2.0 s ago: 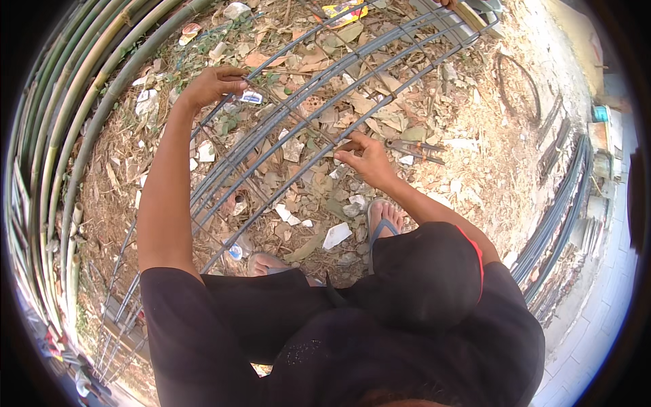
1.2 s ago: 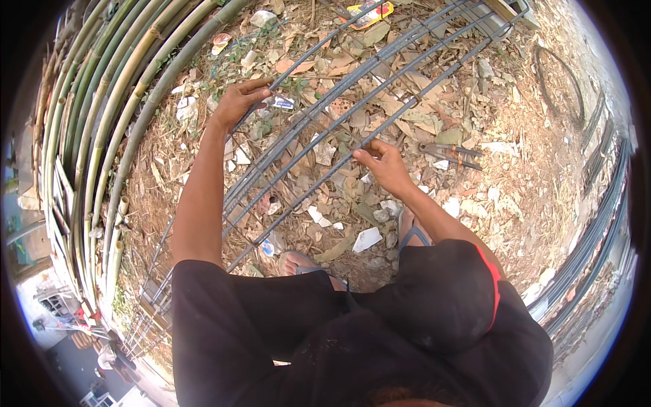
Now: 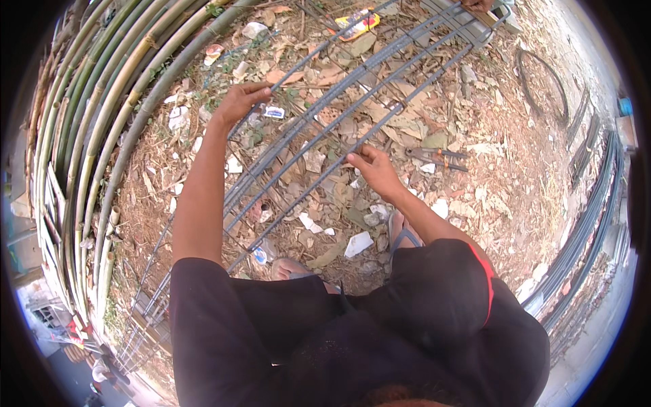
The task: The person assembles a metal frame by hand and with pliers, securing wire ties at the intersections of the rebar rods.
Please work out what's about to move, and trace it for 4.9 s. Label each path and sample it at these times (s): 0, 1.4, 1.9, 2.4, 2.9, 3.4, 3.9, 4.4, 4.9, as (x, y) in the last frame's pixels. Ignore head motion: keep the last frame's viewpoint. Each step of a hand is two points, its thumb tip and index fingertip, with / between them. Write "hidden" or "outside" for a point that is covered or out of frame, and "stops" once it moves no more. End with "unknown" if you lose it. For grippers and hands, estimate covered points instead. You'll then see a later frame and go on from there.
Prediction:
short thin tie wire: hidden (406, 163) (418, 161) (370, 183) (360, 167) (359, 158) stops
left hand: (271, 92)/(272, 87) (414, 163)/(407, 136) (404, 171)/(399, 162) (357, 148)/(343, 150) (360, 151)/(345, 150) (360, 149)/(346, 148) (358, 148)/(347, 147) (355, 149)/(346, 148) (352, 149)/(342, 154)
right hand: (348, 157)/(348, 160) (412, 172)/(402, 168) (423, 177)/(411, 176) (385, 189)/(376, 188) (371, 174)/(362, 175) (370, 167)/(369, 154) (362, 161)/(361, 154) (361, 158)/(359, 154) (365, 165)/(366, 164)

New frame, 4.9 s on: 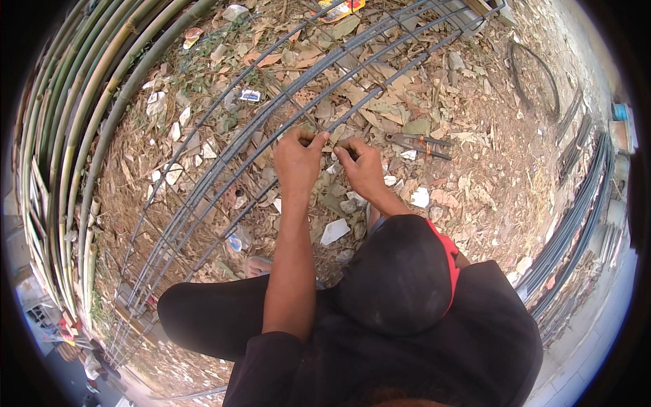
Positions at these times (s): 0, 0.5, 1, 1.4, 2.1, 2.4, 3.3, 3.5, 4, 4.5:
short thin tie wire: (332, 143) (329, 138) (332, 133) (326, 126) (336, 124) (343, 120) hidden hidden hidden (335, 131)
left hand: (324, 133)/(313, 139) (326, 133)/(319, 135) (327, 132)/(320, 134) (328, 135)/(321, 137) (337, 131)/(328, 131) (338, 128)/(327, 128) (342, 127)/(330, 127) (338, 128)/(327, 128) (334, 135)/(334, 133) (332, 126)/(330, 129)
right hand: (338, 151)/(339, 150) (334, 143)/(333, 140) (344, 142)/(347, 138) (333, 120)/(334, 112) (336, 118)/(343, 119) (350, 122)/(350, 113) (360, 130)/(355, 121) (349, 109)/(353, 130) (341, 114)/(355, 132) (338, 137)/(339, 144)

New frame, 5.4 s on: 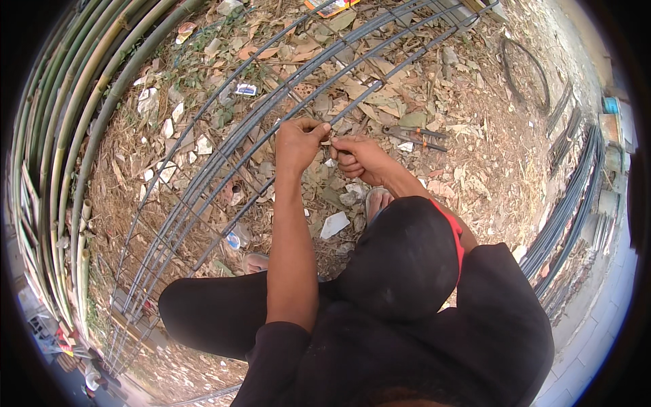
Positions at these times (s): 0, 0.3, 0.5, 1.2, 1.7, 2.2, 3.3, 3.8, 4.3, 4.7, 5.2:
pliers with black and orange handles: (415, 136) (415, 136) (415, 136) (399, 151) (365, 137) (362, 149) (366, 136) (363, 153) (372, 142) stops
short thin tie wire: (329, 136) (333, 126) stops
left hand: (327, 126)/(325, 131) (331, 118)/(328, 128) (325, 106)/(325, 126) stops
right hand: (334, 142)/(332, 156) (362, 134)/(360, 131) (414, 139)/(420, 118) (402, 176)/(400, 168) (398, 160)/(381, 141) (380, 168)/(379, 147) (391, 150)/(400, 141) (377, 186)/(383, 177) (401, 163)/(402, 136) (383, 177)/(388, 180) (399, 169)/(400, 144)

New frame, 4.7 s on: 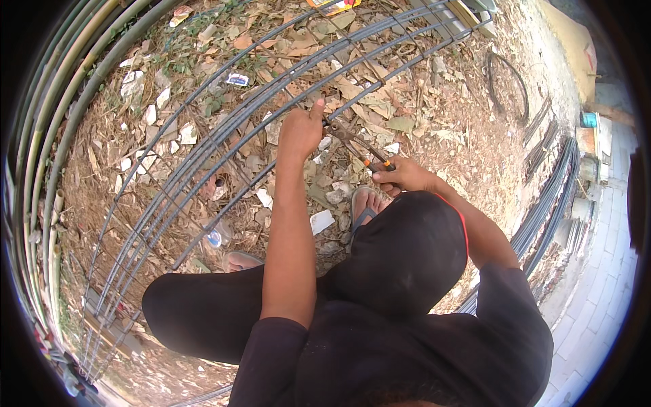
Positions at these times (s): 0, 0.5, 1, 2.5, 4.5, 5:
left hand: (319, 100)/(314, 131) (319, 103)/(314, 131) (325, 99)/(315, 127) (301, 50)/(287, 60) (40, 181)/(50, 167) (63, 319)/(93, 316)
right hand: (372, 175)/(376, 179) (388, 168)/(392, 143) (371, 190)/(373, 160) (356, 96)/(356, 103) unknown

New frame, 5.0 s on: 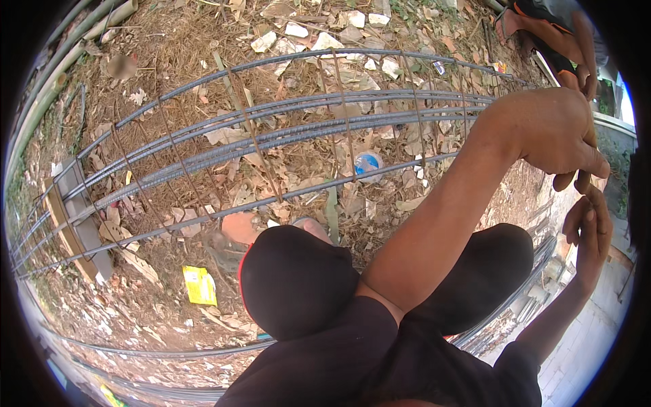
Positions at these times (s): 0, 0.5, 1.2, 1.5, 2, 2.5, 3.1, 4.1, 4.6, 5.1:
short thin tie wire: hidden (539, 163) (437, 143) (441, 140) (440, 140) (442, 139) (443, 141) (436, 142) (414, 159) (391, 175)
left hand: (596, 171)/(573, 181) (559, 161)/(530, 160) (450, 133)/(441, 133) (451, 129)/(444, 131) (449, 130)/(442, 131) (452, 132)/(443, 132) (453, 132)/(446, 135) (462, 128)/(440, 126) (451, 117)/(435, 120) (457, 120)/(446, 125)
right hand: (587, 200)/(577, 174) (542, 174)/(527, 168) (434, 149)/(427, 144) (441, 145)/(434, 141) (438, 145)/(432, 143) (443, 144)/(437, 140) (442, 145)/(436, 139) (442, 152)/(440, 148) (403, 138)/(401, 131) (400, 184)/(396, 179)

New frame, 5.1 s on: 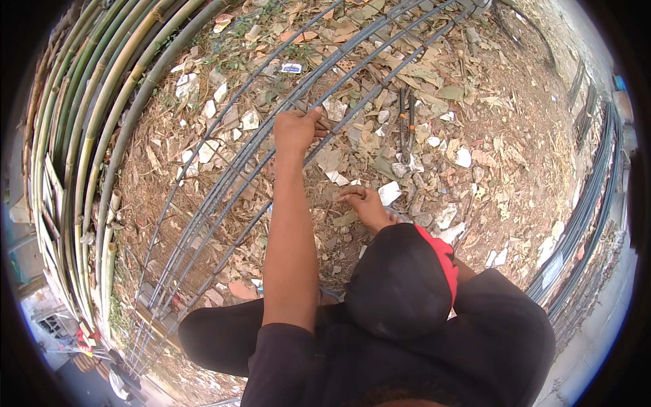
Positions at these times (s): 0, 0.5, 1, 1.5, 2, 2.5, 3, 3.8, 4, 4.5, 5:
short thin tie wire: (333, 193) (363, 195) (340, 131) (336, 132) (332, 135) (334, 135) (338, 133) (350, 157) (344, 148) (341, 136) (342, 134)
left hand: (321, 107)/(322, 120) (307, 118)/(305, 130) (330, 124)/(327, 127) (332, 129)/(329, 134) (330, 131)/(325, 135) (329, 131)/(330, 136) (332, 130)/(332, 135) (336, 132)/(328, 137) (333, 132)/(320, 139) (336, 133)/(329, 136) (335, 130)/(331, 134)
right hand: (347, 195)/(342, 192) (380, 207)/(379, 204) (342, 131)/(337, 132) (338, 135)/(334, 136) (336, 139)/(333, 141) (339, 138)/(336, 139) (341, 136)/(338, 136) (371, 177)/(367, 176) (356, 161)/(358, 168) (345, 142)/(345, 145) (350, 142)/(353, 140)

